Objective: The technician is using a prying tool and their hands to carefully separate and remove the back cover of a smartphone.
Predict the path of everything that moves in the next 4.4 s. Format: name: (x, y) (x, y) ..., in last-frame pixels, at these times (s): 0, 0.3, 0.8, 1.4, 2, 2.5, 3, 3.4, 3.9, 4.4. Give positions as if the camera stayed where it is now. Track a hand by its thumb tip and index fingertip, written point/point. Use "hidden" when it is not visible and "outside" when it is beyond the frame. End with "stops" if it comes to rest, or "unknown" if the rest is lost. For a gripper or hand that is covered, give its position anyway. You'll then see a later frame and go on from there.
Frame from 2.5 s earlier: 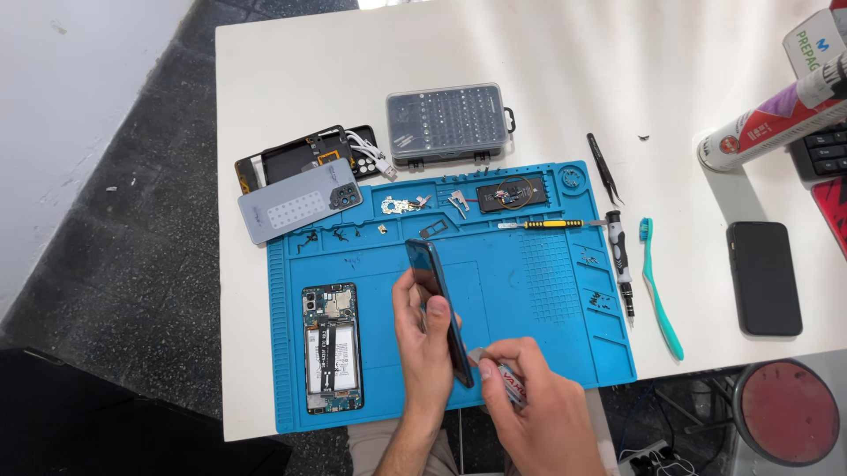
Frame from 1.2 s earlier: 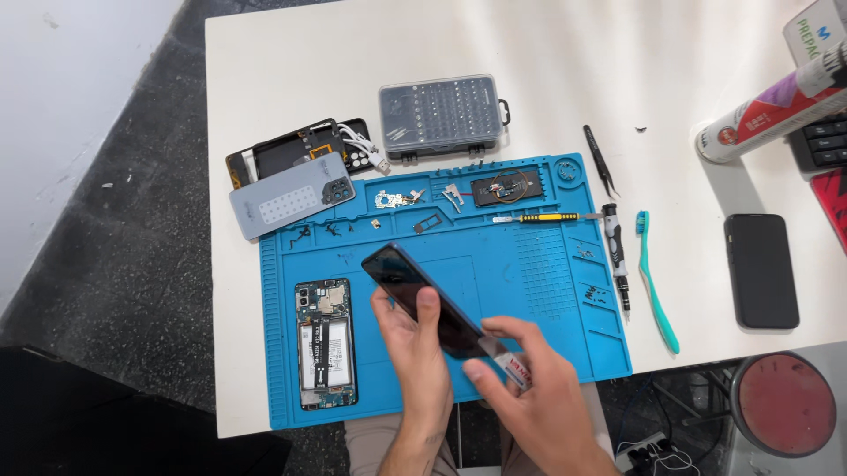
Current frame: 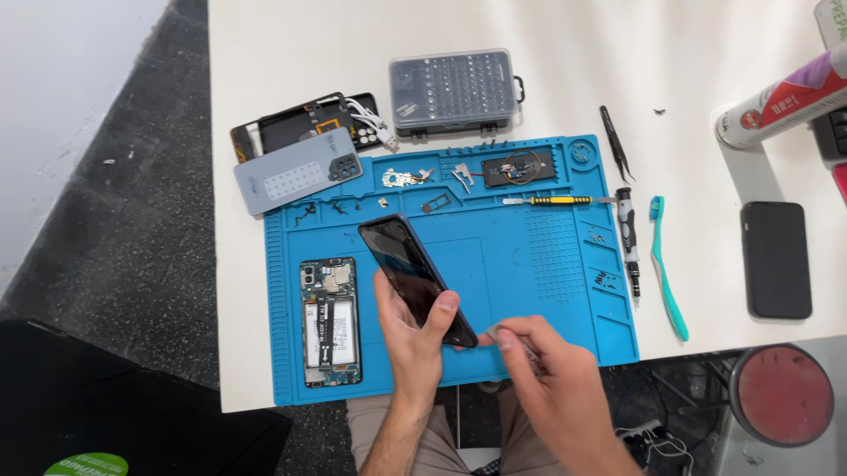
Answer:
dark blue smartphone: (417, 280) (423, 281) (426, 280) (431, 279) (448, 275) (443, 273) (438, 281) (443, 283) (445, 278) (433, 280)
flat metal prying tool: (521, 352) (512, 350) (510, 349) (495, 348) (520, 334) (517, 332) (513, 330) (497, 331) (525, 333) (540, 281)
left hand: (450, 291)/(421, 266) (460, 294)/(423, 261) (466, 295)/(426, 259) (466, 296)/(432, 254) (486, 292)/(430, 247) (484, 286)/(424, 244) (472, 293)/(433, 249) (472, 294)/(442, 248) (480, 289)/(428, 243) (468, 287)/(409, 251)
right hand: (502, 339)/(493, 340) (491, 341)/(485, 342) (487, 340)/(482, 339) (484, 319)/(488, 348) (500, 333)/(496, 327) (494, 320)/(491, 305) (495, 318)/(485, 328) (488, 319)/(488, 342) (488, 329)/(511, 347) (506, 271)/(505, 296)

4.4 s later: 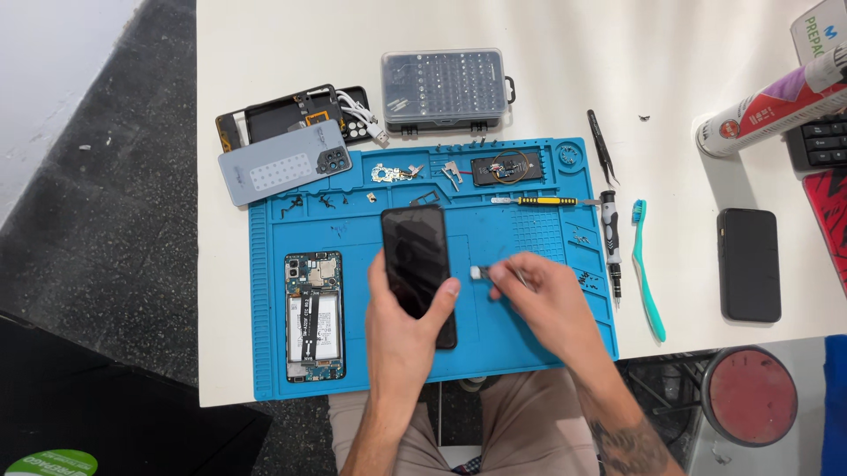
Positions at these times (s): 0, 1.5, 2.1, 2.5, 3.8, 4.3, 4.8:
dark blue smartphone: (420, 275) (400, 283) (406, 281) (411, 280) (432, 301) (439, 303) (465, 316)
flat metal prying tool: (525, 279) (479, 351) (481, 353) (487, 344) hidden hidden hidden
SIM tray with SIM card: (482, 272) (449, 245) stops
left hand: (454, 283)/(396, 245) (431, 287)/(390, 269) (438, 286)/(390, 261) (434, 285)/(396, 266) (459, 289)/(422, 306) (465, 298)/(433, 302) (489, 336)/(442, 315)
right hand: (492, 268)/(490, 293) (463, 342)/(455, 354) (460, 333)/(460, 343) (465, 323)/(461, 336) (477, 281)/(472, 301) (489, 264)/(480, 282) (537, 299)/(534, 324)

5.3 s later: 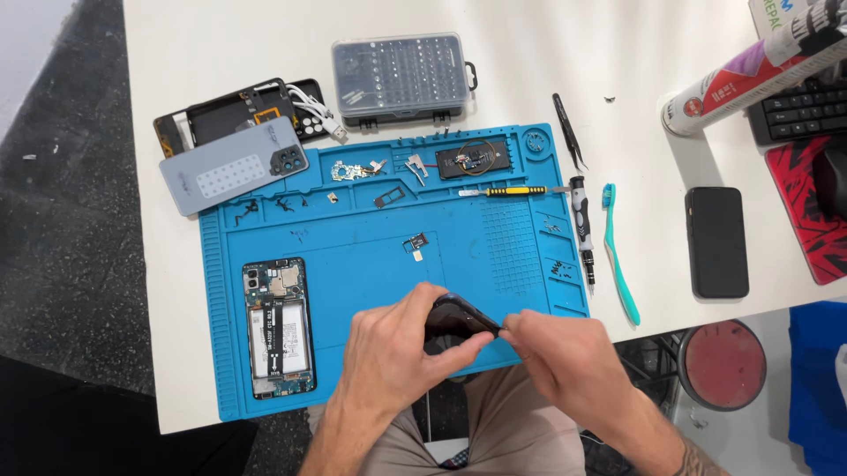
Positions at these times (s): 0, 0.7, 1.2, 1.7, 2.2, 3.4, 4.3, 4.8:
dark blue smartphone: (453, 324) (473, 339) (469, 334) (433, 345) (435, 347) (382, 308) (393, 310) (390, 311)
left hand: (487, 335)/(448, 306) (507, 355)/(462, 327) (505, 355)/(460, 329) (499, 353)/(467, 338) (504, 340)/(472, 351) (391, 295)/(366, 286) (412, 297)/(384, 285) (412, 300)/(383, 285)
right hand: (512, 334)/(518, 342) (513, 339)/(519, 349) (517, 320)/(510, 330) (520, 326)/(522, 339) (565, 327)/(546, 344) (464, 358)/(463, 364) (452, 338)/(451, 338) (445, 336)/(446, 333)

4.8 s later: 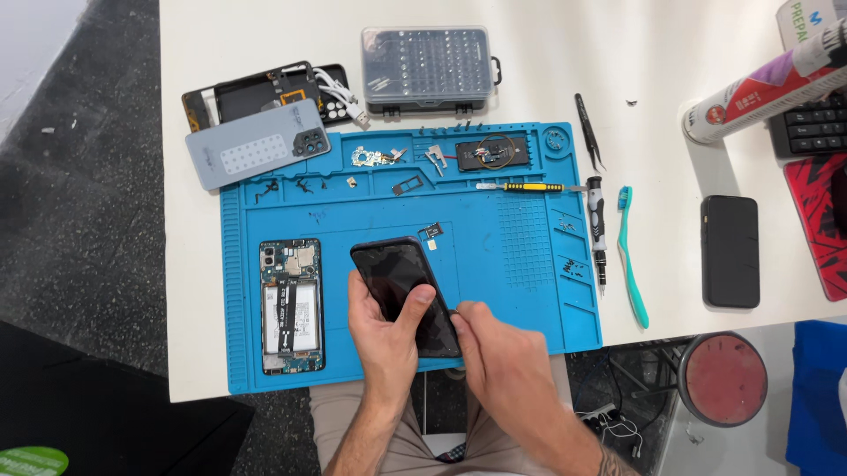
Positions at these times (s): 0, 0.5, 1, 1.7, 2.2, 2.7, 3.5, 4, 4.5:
dark blue smartphone: (405, 296) (405, 299) (402, 301) (410, 304) (418, 306) (428, 308) (435, 308) (459, 322) (458, 337)
left hand: (427, 286)/(399, 271) (428, 288)/(398, 269) (413, 287)/(395, 268) (431, 296)/(404, 273) (445, 305)/(412, 276) (456, 311)/(420, 294) (472, 318)/(419, 302) (503, 327)/(440, 305) (508, 343)/(430, 327)
right hand: (457, 325)/(458, 322) (453, 320)/(455, 322) (462, 350)/(463, 354) (456, 315)/(457, 317) (464, 300)/(463, 305) (474, 294)/(473, 291) (495, 296)/(490, 299) (525, 336)/(521, 327) (545, 343)/(527, 348)

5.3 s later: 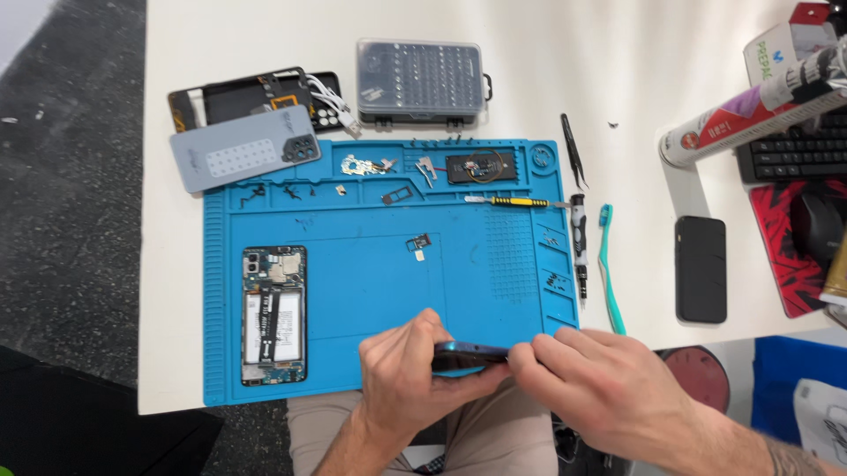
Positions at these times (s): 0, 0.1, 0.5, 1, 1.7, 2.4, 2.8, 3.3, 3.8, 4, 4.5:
dark blue smartphone: (466, 354) (466, 351) (459, 334) (444, 305) (412, 308) (440, 305) (441, 306) (438, 306) (428, 308) (419, 309) (408, 313)
left hand: (516, 362)/(438, 352) (514, 355)/(437, 348) (506, 340)/(435, 331) (486, 319)/(433, 298) (480, 330)/(450, 294) (473, 317)/(435, 292) (480, 323)/(438, 299) (483, 320)/(434, 302) (481, 318)/(435, 303) (479, 320)/(436, 301) (464, 323)/(427, 291)
right hand: (542, 356)/(529, 357) (548, 340)/(535, 354) (509, 344)/(508, 340) (491, 305)/(488, 306) (504, 284)/(494, 297) (490, 320)/(486, 314) (488, 310)/(484, 306) (486, 301)/(481, 296) (490, 298)/(482, 298) (487, 297)/(483, 295) (486, 294)/(478, 305)

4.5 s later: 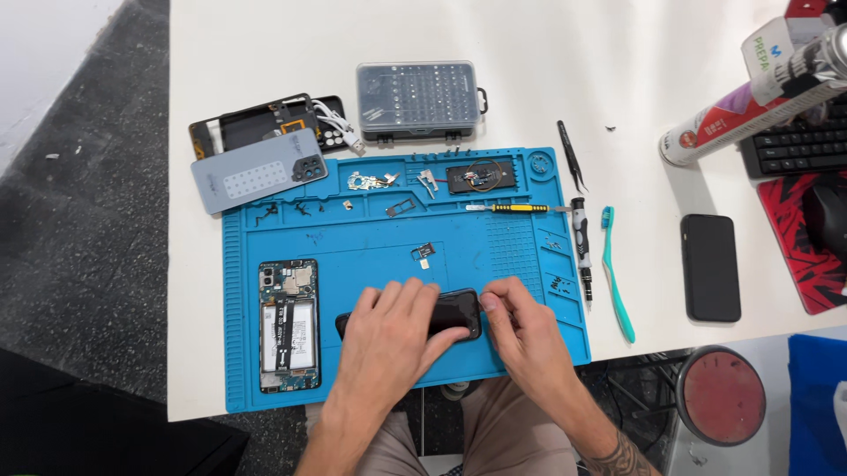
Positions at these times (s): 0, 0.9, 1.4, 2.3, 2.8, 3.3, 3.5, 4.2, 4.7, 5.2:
red and white spray can: (753, 103) (753, 103) (753, 103) (753, 103) (753, 103) (753, 103) (753, 103) (753, 103) (753, 103) (745, 128)
left hand: (468, 329)/(430, 299) (468, 336)/(437, 321) (467, 336)/(438, 323) (466, 337)/(438, 324) (466, 341)/(439, 313) (452, 354)/(404, 308) (430, 385)/(401, 302) (387, 289)/(460, 294) (374, 289)/(464, 316) (372, 277)/(456, 272)
right hand: (488, 300)/(482, 311) (490, 329)/(482, 317) (507, 337)/(503, 339) (508, 333)/(503, 334) (508, 336)/(510, 345) (490, 326)/(481, 318) (480, 306)/(481, 297) (426, 276)/(397, 259) (437, 267)/(420, 239) (780, 71)/(788, 72)

